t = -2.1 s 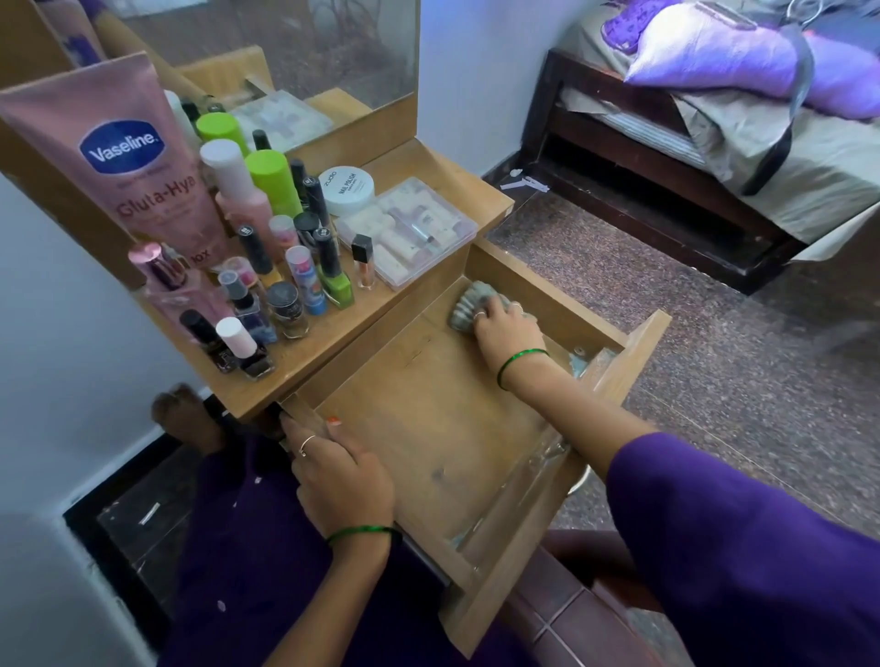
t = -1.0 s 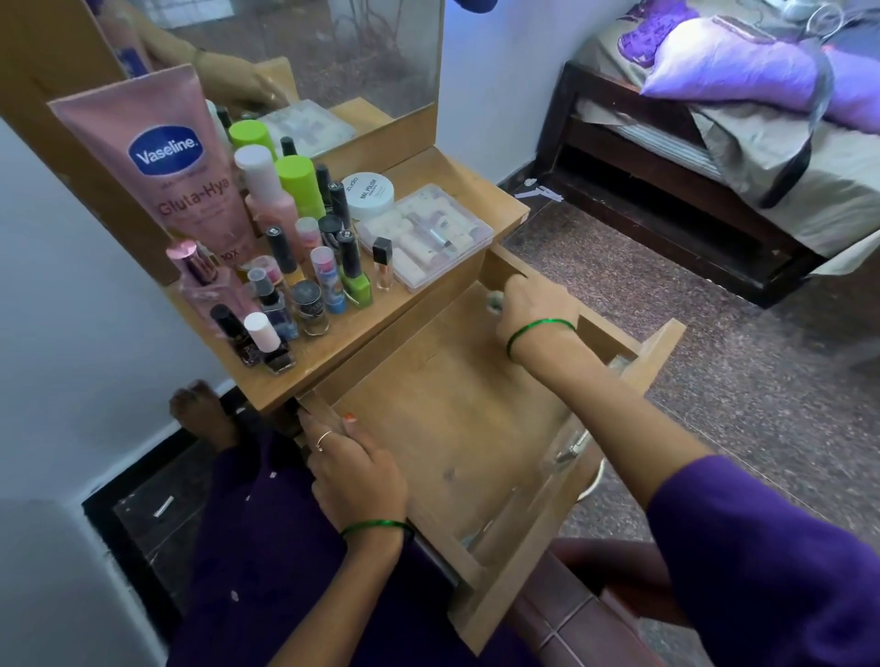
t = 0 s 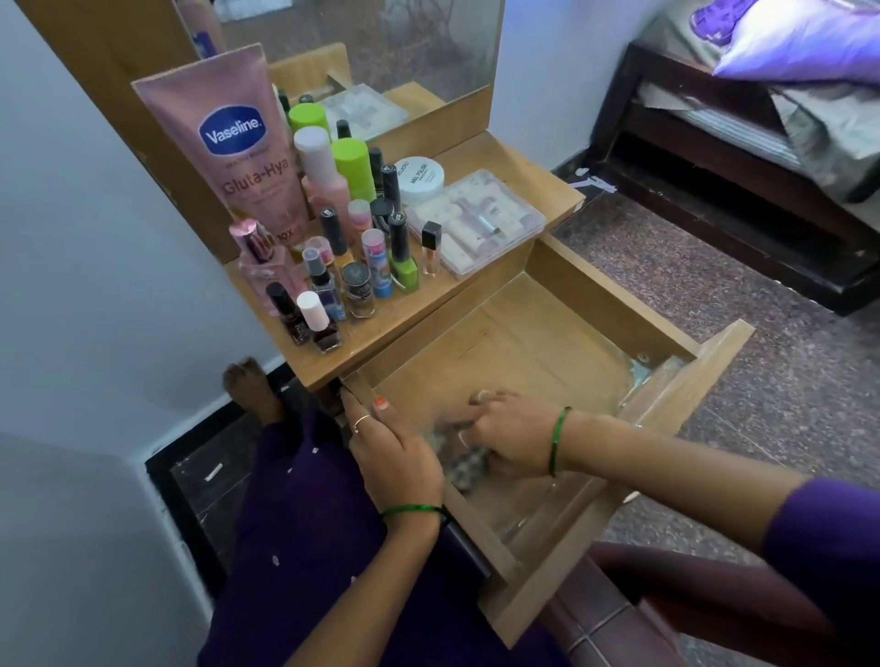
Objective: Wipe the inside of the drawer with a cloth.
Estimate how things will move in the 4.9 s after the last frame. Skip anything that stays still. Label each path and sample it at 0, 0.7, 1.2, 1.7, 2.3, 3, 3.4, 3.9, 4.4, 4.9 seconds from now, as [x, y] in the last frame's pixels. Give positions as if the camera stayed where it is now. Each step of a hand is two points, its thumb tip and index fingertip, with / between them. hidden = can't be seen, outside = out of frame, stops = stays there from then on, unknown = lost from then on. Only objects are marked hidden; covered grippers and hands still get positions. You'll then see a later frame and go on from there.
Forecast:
green striped cloth: [461, 461] [511, 486] [514, 295] [460, 340] [493, 302] [514, 286] [576, 378] [563, 353] [551, 329] [624, 333]
right hand: [482, 447]/[454, 449] [541, 480]/[511, 482] [519, 321]/[526, 305] [479, 353]/[469, 343] [507, 327]/[505, 311] [523, 312]/[523, 295] [563, 332]/[563, 345] [578, 349]/[572, 333] [567, 336]/[569, 326] [583, 290]/[617, 283]

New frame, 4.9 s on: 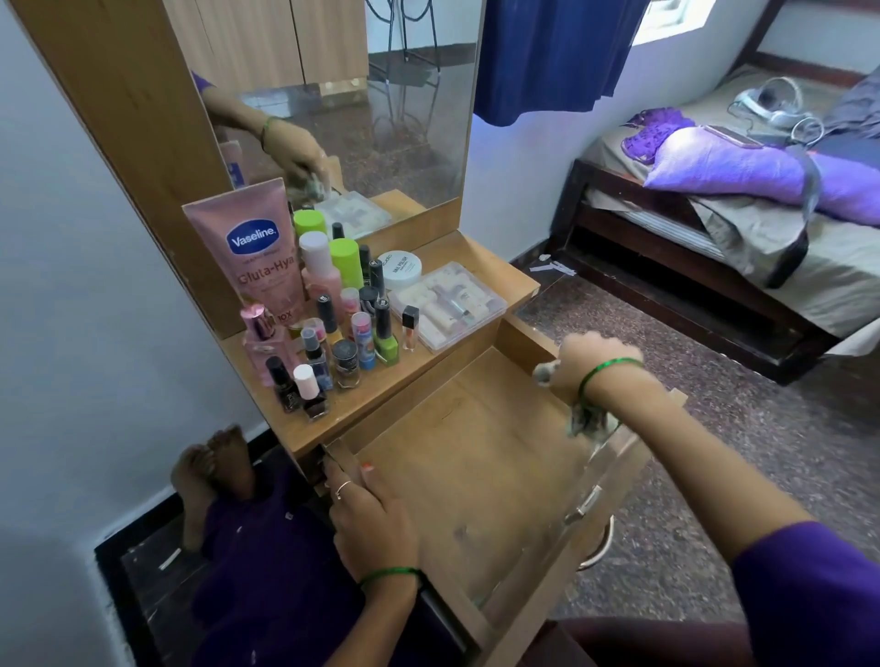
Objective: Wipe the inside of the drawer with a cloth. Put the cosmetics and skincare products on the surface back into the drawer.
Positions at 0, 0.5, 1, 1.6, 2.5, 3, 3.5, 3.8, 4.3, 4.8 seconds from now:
green striped cloth: [577, 402] [468, 245] [454, 244] [459, 247] [470, 251] stops
clear plastic box of press-on nails: [447, 304] [447, 304] [447, 304] [447, 304] [447, 304] [443, 304] [458, 316] [501, 332] [526, 396] [497, 386]
right hand: [540, 365]/[568, 358] [466, 246]/[467, 225] [473, 254]/[464, 235] [470, 243]/[480, 237] [481, 353]/[453, 293] [470, 344]/[436, 298] [514, 361]/[455, 314] [546, 372]/[504, 325] [575, 413]/[527, 389] [538, 405]/[503, 396]

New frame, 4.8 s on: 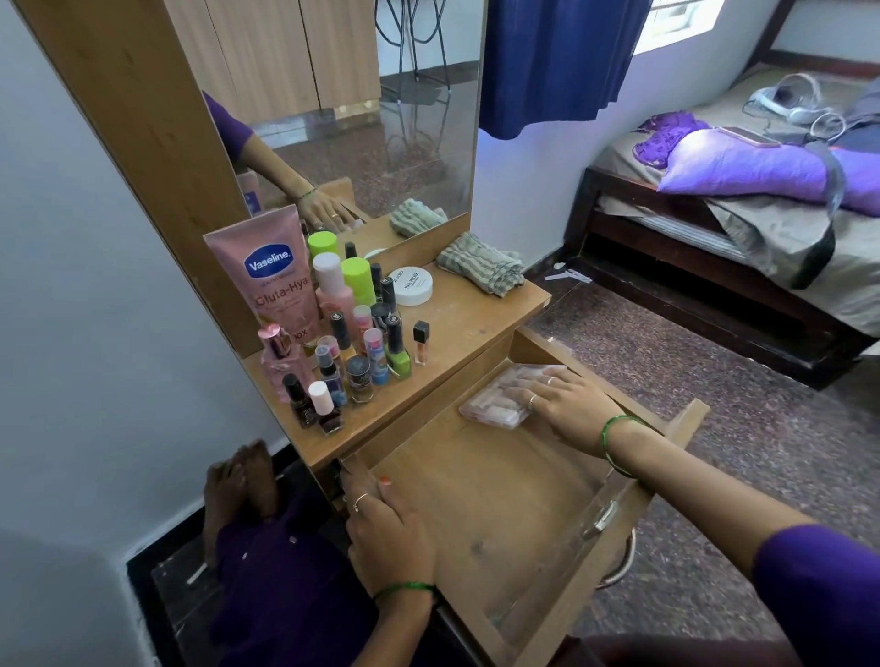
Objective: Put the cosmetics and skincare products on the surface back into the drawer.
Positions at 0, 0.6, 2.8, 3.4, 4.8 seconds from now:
clear plastic box of press-on nails: [510, 396] [505, 397] [489, 406] stops
pink Vaseline lotion tube: [275, 278] [275, 278] [214, 230] [521, 407] [437, 515]
left hand: [384, 481]/[350, 465] [384, 483]/[345, 465] [412, 442]/[379, 419] [379, 486]/[367, 487] [379, 481]/[344, 467]
right hand: [552, 416]/[517, 406] [550, 427]/[523, 414] [202, 163]/[201, 158] [546, 354]/[541, 367] [466, 520]/[464, 514]

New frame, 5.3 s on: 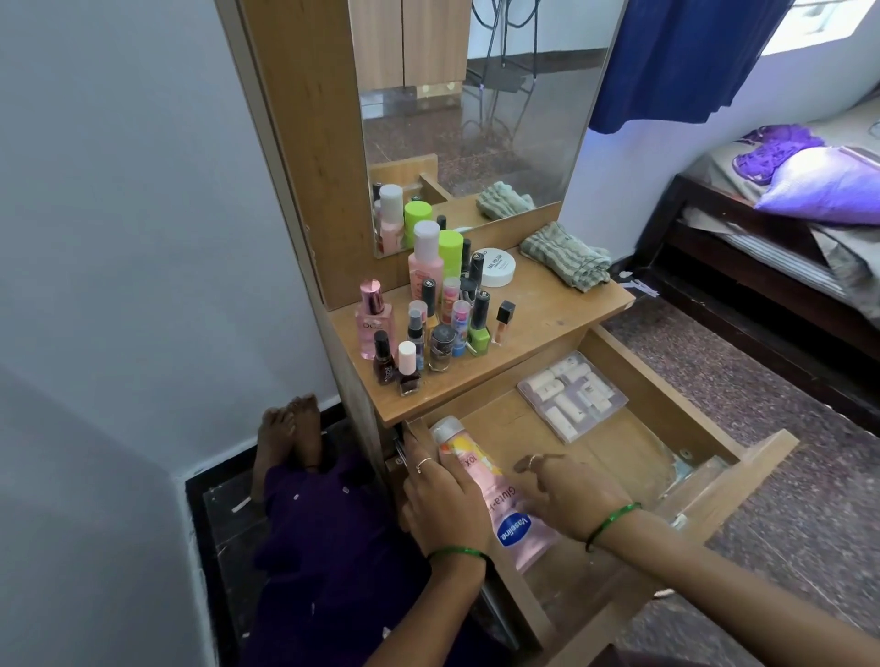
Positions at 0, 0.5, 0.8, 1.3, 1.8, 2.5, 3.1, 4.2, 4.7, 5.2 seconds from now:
pink bottle with white cap: [426, 259] [426, 259] [426, 259] [405, 229] [589, 326] [514, 443] [505, 442] stops
left hand: [445, 451]/[417, 440] [447, 451]/[421, 441] [447, 450]/[417, 436] [447, 450]/[443, 457] [448, 452]/[436, 453] [445, 452]/[426, 446] [447, 452]/[417, 438] [447, 453]/[426, 446] [447, 452]/[434, 454] [448, 453]/[438, 456]
right hand: [516, 497]/[510, 467] [452, 209]/[431, 180] [438, 238]/[422, 214] [433, 199]/[409, 178] [619, 283]/[594, 260] [503, 406]/[501, 400] [502, 402]/[498, 404] [561, 391]/[546, 376] [452, 233]/[444, 207] [438, 264]/[439, 229]

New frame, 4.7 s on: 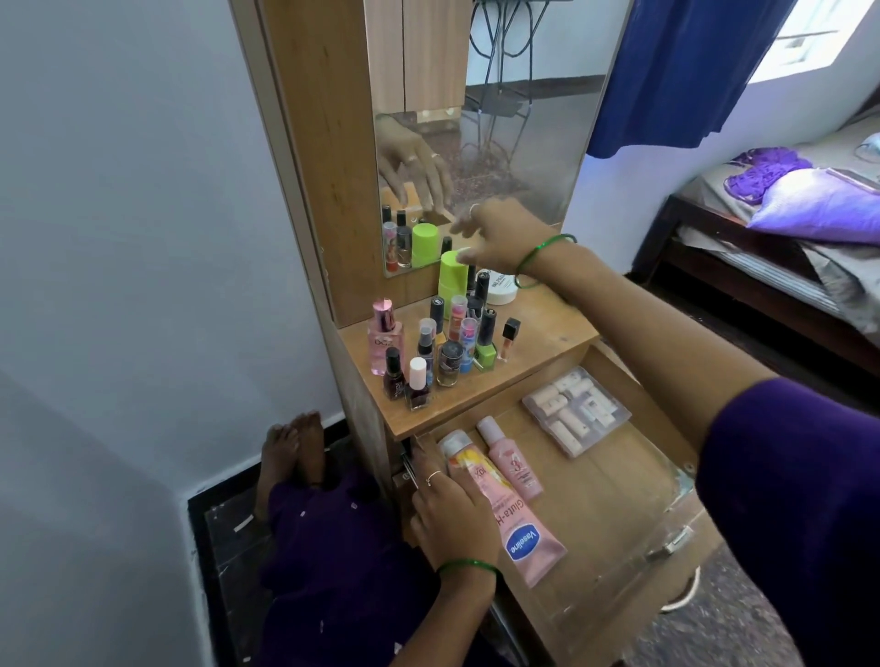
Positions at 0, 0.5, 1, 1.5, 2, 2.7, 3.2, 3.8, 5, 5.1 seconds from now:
lime green roll-on bottle: [452, 276] [448, 275] [527, 234] [581, 429] [542, 439] [527, 437] [521, 435] stops
left hand: [456, 467]/[442, 469] [456, 467]/[446, 471] [457, 470]/[453, 479] [454, 466]/[440, 465] [455, 466]/[445, 473] [455, 467]/[432, 458] [456, 466]/[425, 452] [454, 467]/[428, 457] [456, 467]/[445, 473] [455, 466]/[445, 473]
right hand: [460, 254]/[451, 230] [446, 283]/[446, 249] [533, 216]/[535, 173] [560, 401]/[568, 398] [514, 418]/[527, 408] [524, 445]/[537, 413] [558, 451]/[527, 422] [542, 461]/[533, 432] [491, 268]/[453, 265] [490, 266]/[463, 273]

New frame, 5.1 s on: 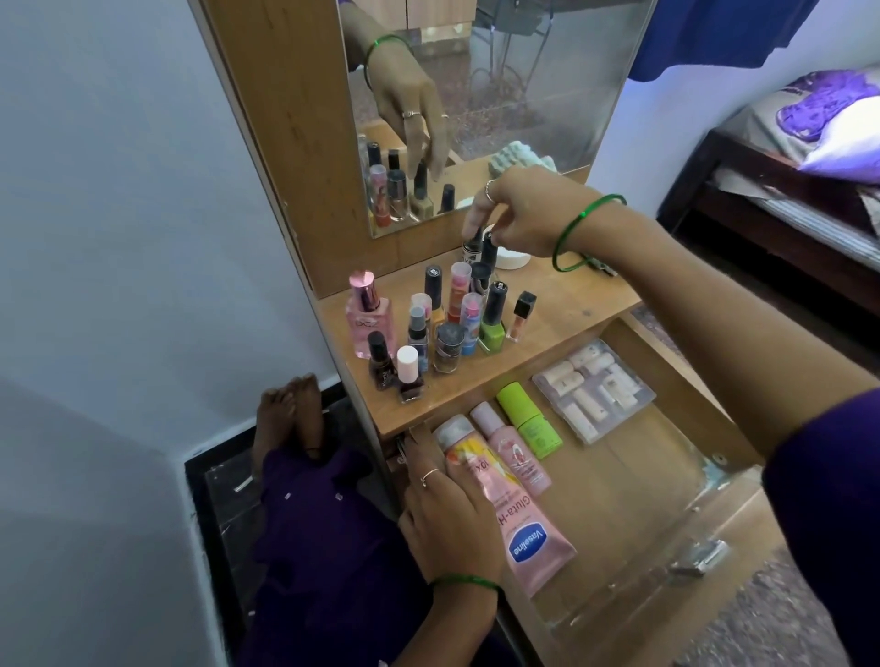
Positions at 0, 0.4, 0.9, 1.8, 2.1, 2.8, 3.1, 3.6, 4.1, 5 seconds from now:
pale nail polish with black cap: [488, 257] [496, 259] [622, 316] [553, 397] [545, 388] stops
green nail polish with black cap: [492, 325] [492, 325] [492, 325] [492, 325] [492, 325] [492, 325] [492, 325] [496, 320] [603, 383] [559, 408]
left hand: [454, 463]/[443, 465] [453, 462]/[431, 451] [449, 463]/[440, 464] [454, 460]/[437, 466] [455, 460]/[428, 454] [451, 465]/[448, 479] [451, 464]/[446, 474] [455, 463]/[444, 471] [453, 463]/[427, 453] [453, 464]/[434, 464]
right hand: [501, 225]/[468, 233] [501, 245]/[489, 240] [638, 283]/[621, 262] [568, 390]/[546, 382] [557, 380]/[543, 371] [580, 341]/[577, 325] [520, 314]/[508, 254] [502, 301]/[491, 282] [627, 373]/[616, 352] [572, 404]/[565, 395]

